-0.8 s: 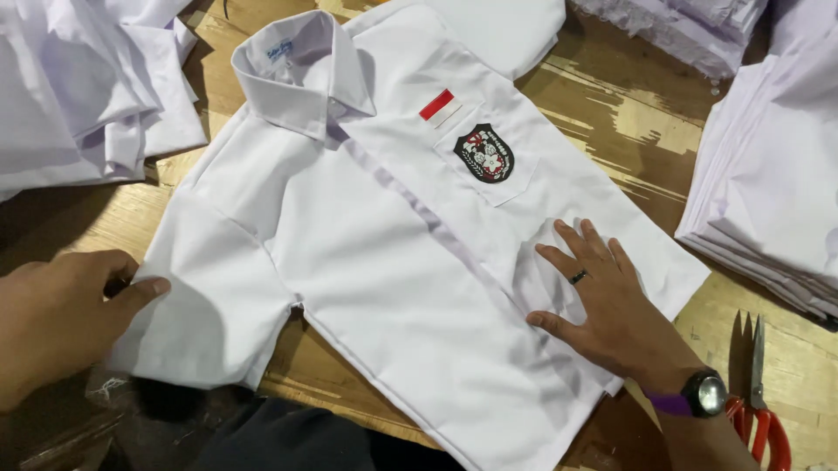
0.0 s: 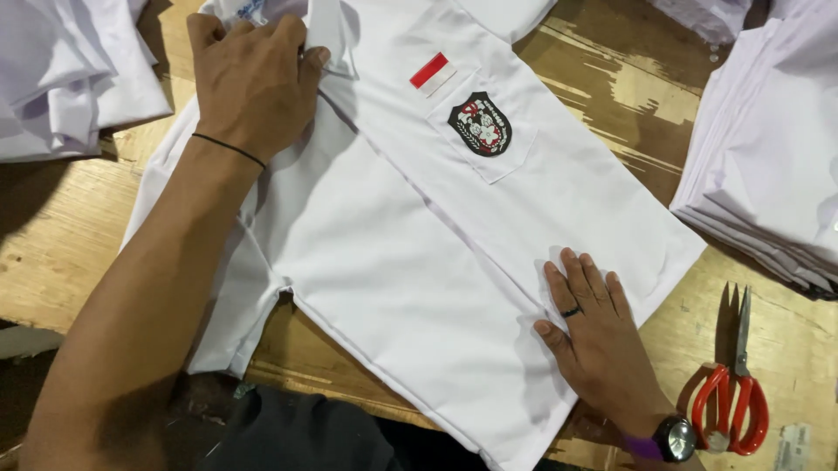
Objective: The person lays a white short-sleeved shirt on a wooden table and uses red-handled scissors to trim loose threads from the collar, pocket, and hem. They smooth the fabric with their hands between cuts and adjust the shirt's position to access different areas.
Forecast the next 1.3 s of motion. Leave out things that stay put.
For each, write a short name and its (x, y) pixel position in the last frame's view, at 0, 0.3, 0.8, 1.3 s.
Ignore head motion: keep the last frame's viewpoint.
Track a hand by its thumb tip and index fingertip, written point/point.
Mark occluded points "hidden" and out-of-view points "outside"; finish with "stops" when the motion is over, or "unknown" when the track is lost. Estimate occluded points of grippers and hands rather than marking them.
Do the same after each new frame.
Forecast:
left hand: (321, 50)/(294, 59) (320, 45)/(290, 63) (305, 40)/(289, 54) (315, 38)/(290, 70)
right hand: (541, 324)/(549, 265) (578, 327)/(574, 286) (599, 327)/(575, 298) (579, 349)/(617, 350)

